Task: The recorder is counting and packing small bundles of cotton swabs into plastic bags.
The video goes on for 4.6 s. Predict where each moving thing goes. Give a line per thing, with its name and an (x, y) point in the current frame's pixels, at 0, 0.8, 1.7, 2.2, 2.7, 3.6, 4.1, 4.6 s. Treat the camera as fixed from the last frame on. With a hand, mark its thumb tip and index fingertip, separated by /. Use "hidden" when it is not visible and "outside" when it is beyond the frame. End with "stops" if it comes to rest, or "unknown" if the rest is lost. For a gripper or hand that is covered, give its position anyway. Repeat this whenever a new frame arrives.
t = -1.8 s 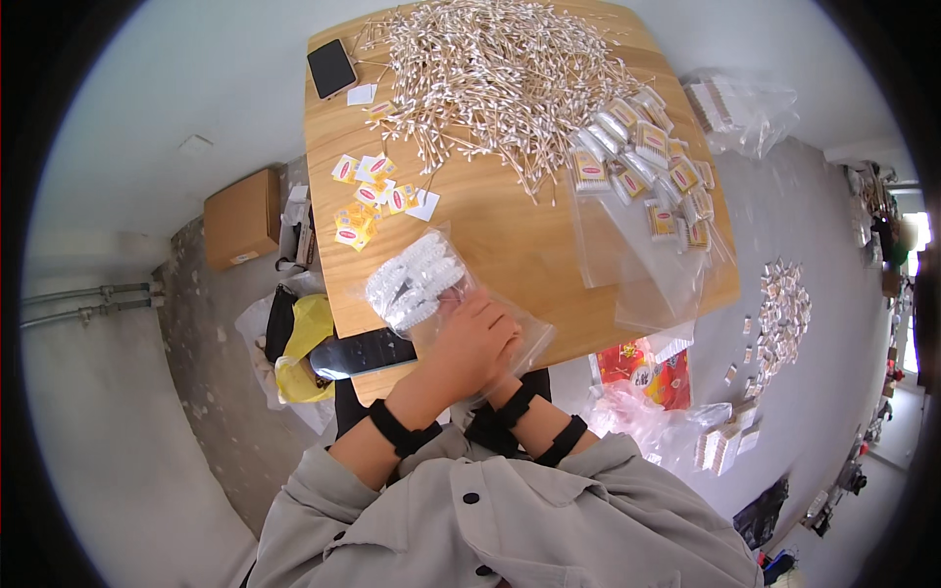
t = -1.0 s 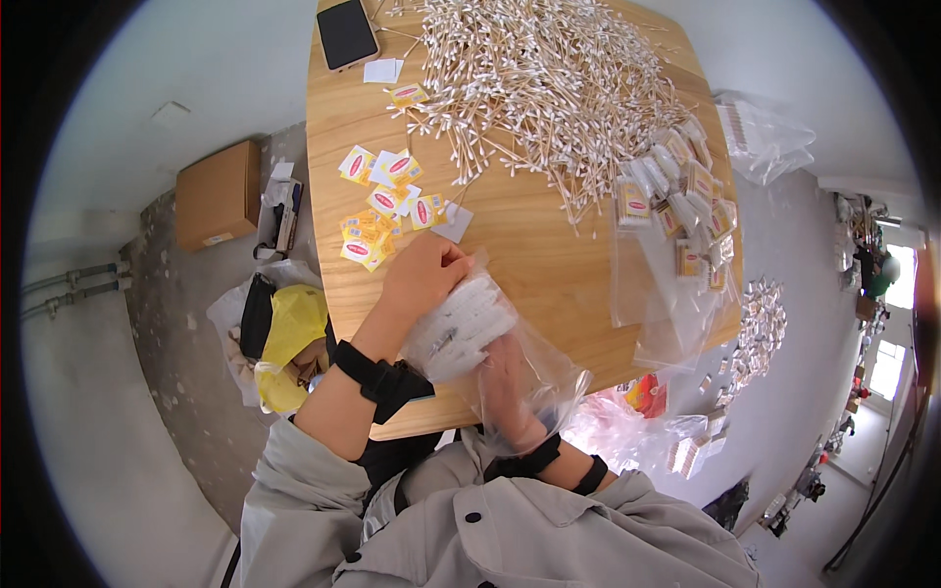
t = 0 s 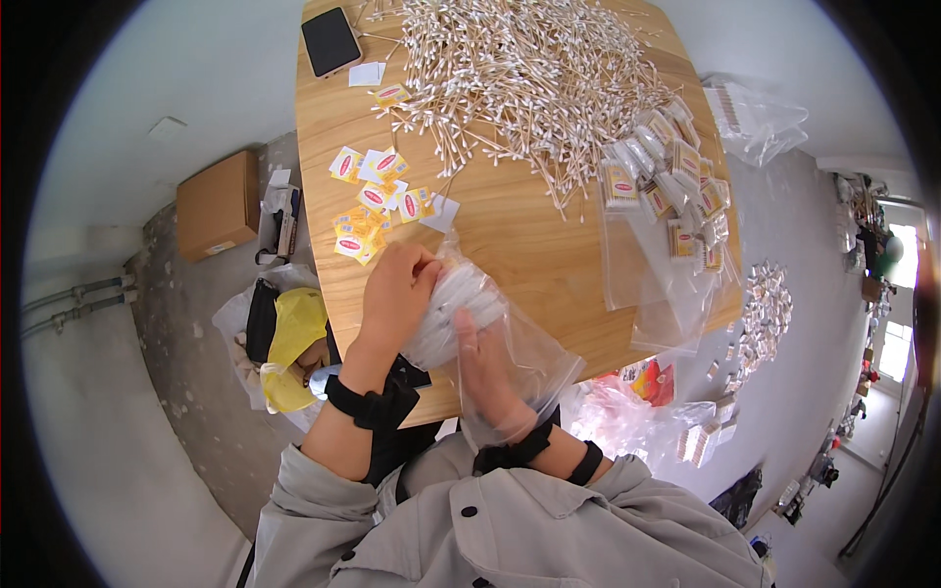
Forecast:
large clear zip bag of swab packs: (487, 340) (491, 341) (464, 308) (452, 307) (452, 320) (462, 346) (452, 331) (462, 333)
left hand: (434, 266)/(424, 266) (454, 240)/(447, 244) (526, 397)/(510, 327) (503, 419)/(499, 380) (504, 419)/(509, 407) (519, 448)/(525, 440) (528, 439)/(528, 430) (442, 291)/(410, 238)
right hand: (465, 308)/(454, 292) (465, 304)/(456, 287) (479, 302)/(479, 276) (435, 310)/(461, 280) (421, 311)/(446, 284) (442, 297)/(451, 288) (410, 313)/(428, 288) (431, 305)/(436, 284)

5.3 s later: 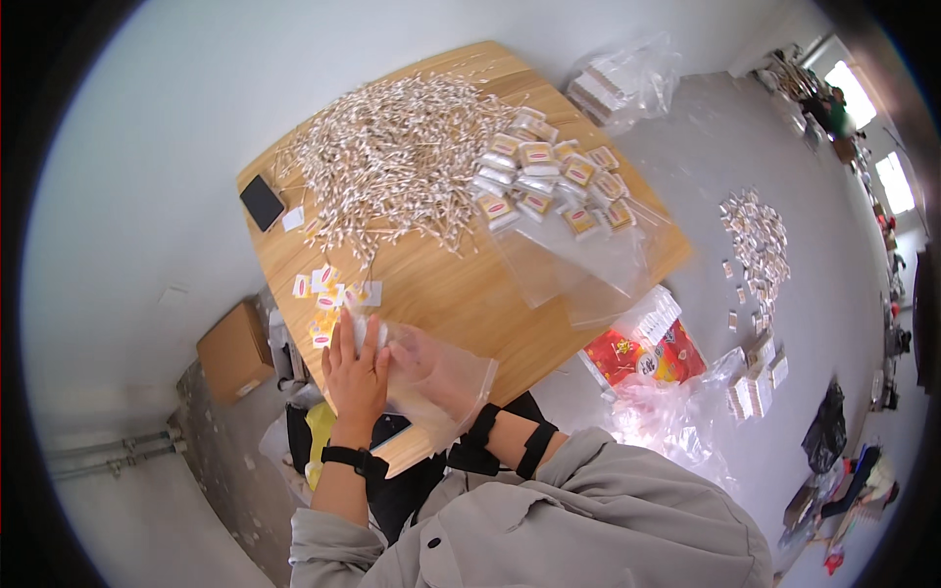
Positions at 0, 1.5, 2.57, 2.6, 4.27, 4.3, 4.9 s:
small stack of cotton swab packs: hidden (498, 289) (513, 320) (513, 319) (413, 356) (407, 358) (388, 381)
right hand: (393, 349)/(391, 340) (502, 309)/(507, 275) (533, 313)/(513, 292) (534, 318)/(513, 294) (424, 368)/(416, 349) (420, 370)/(412, 343) (402, 380)/(382, 361)

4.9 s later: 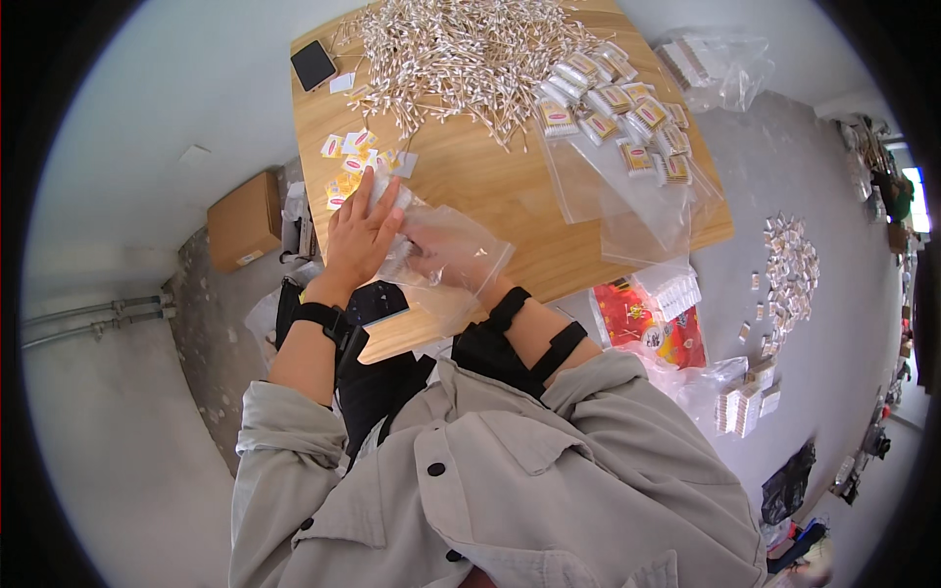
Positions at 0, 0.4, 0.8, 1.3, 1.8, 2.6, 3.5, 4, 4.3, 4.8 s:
small stack of cotton swab packs: hidden hidden hidden hidden hidden (680, 143) (633, 171) (542, 231) (537, 235) (540, 259)
left hand: (399, 215)/(396, 181) (407, 225)/(396, 182) (414, 254)/(381, 187) (408, 239)/(378, 187) (399, 243)/(376, 188) (397, 250)/(373, 191) (396, 243)/(373, 191) (402, 239)/(378, 187) stops
right hand: (412, 259)/(397, 235) (411, 267)/(406, 228) (402, 263)/(400, 244) (423, 274)/(422, 253) (653, 141)/(676, 132) (674, 134)/(673, 136) (629, 161)/(629, 161) (546, 232)/(567, 210) (542, 256)/(541, 209) (541, 282)/(547, 252)

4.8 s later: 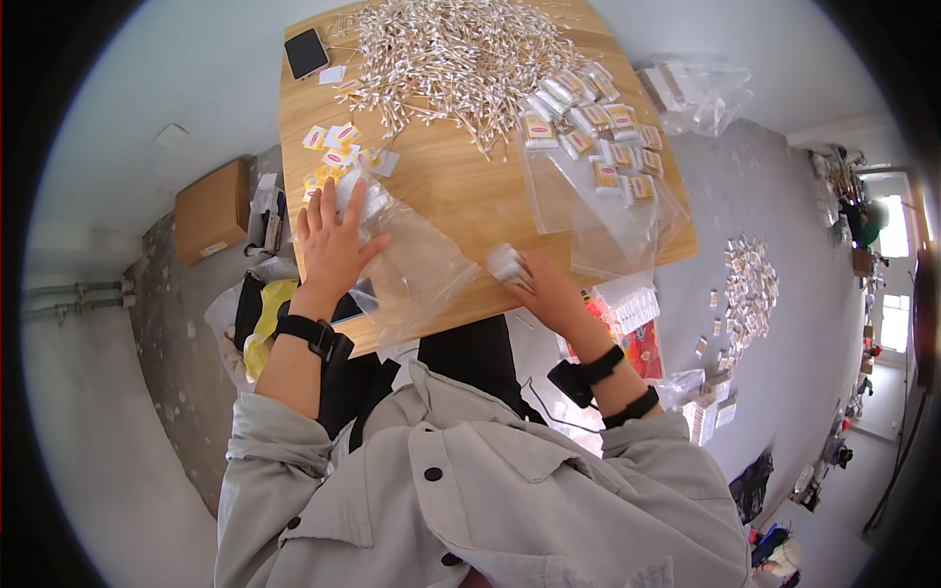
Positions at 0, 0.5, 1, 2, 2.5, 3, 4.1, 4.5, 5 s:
large clear zip bag of swab packs: (400, 256) (395, 254) (390, 250) (379, 240) (371, 232) (395, 235) (382, 264) (375, 273) (381, 278)
small stack of cotton swab packs: (510, 266) (430, 309) (398, 244) (382, 233) (374, 228) (375, 216) hidden hidden hidden
right hand: (510, 289)/(517, 260) (424, 284)/(412, 287) (401, 268)/(391, 249) (393, 237)/(404, 212) (393, 231)/(412, 197) (387, 239)/(401, 212) (363, 285)/(383, 248) (361, 289)/(377, 254) (357, 293)/(374, 242)

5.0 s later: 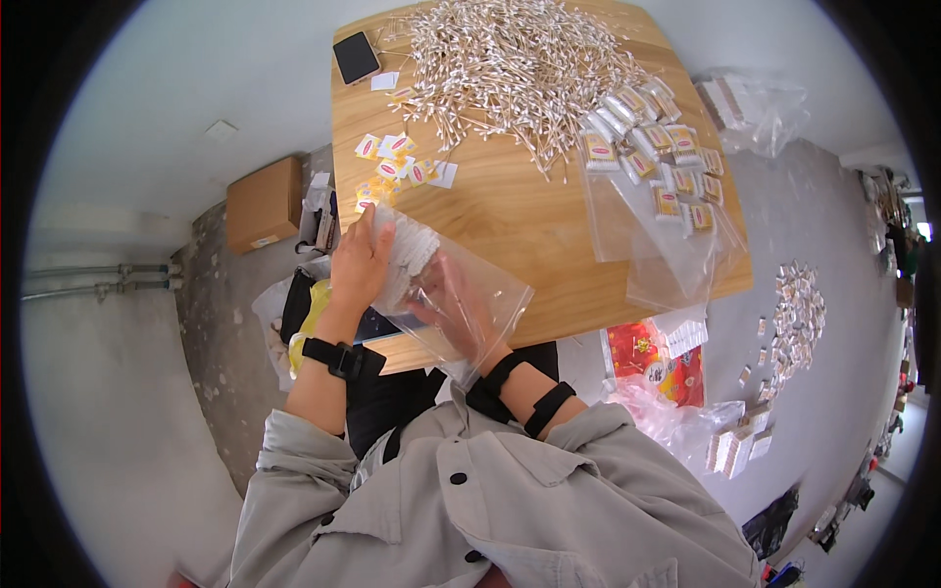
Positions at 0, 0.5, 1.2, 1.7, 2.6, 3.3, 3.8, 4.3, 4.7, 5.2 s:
small stack of cotton swab packs: hidden hidden hidden (633, 104) (552, 204) (548, 222) (536, 221) (572, 285) (488, 346) (462, 312)
left hand: (385, 227)/(369, 206) (432, 247)/(375, 202) (424, 233)/(367, 202) stops
right hand: (411, 306)/(431, 256) (413, 305)/(427, 261) (479, 340)/(471, 327) (628, 134)/(617, 97) (584, 218)/(580, 199) (580, 246)/(576, 235) (544, 234)/(545, 199) (577, 302)/(573, 284) (487, 339)/(479, 338) (472, 307)/(460, 311)

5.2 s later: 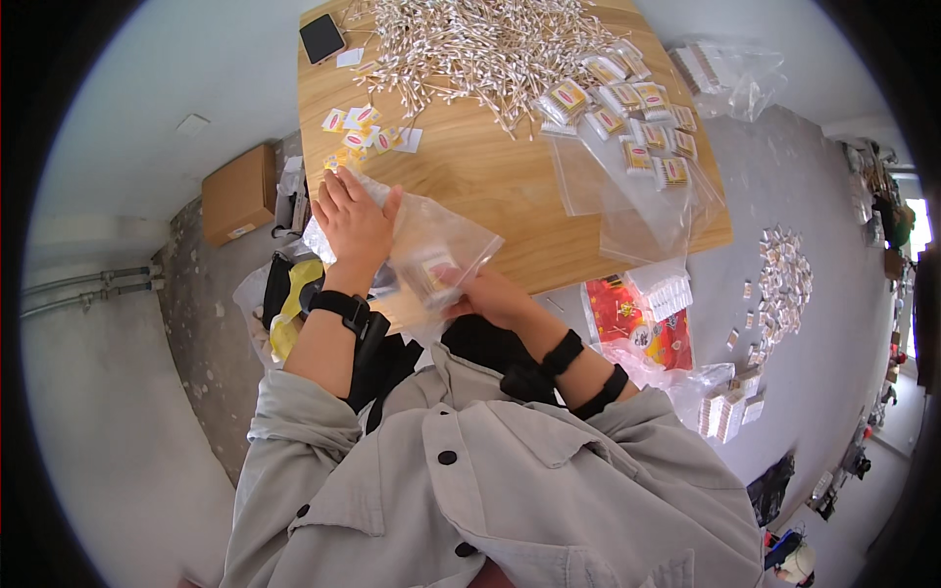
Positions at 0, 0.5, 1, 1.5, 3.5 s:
small stack of cotton swab packs: (432, 275) (383, 273) hidden hidden hidden
yellow-labelled cotton swab pack: (565, 101) (565, 101) (565, 101) (565, 101) (514, 205)
right hand: (442, 268)/(431, 275) (397, 279)/(381, 258) (388, 282)/(392, 251) (392, 280)/(389, 251) (526, 185)/(498, 171)

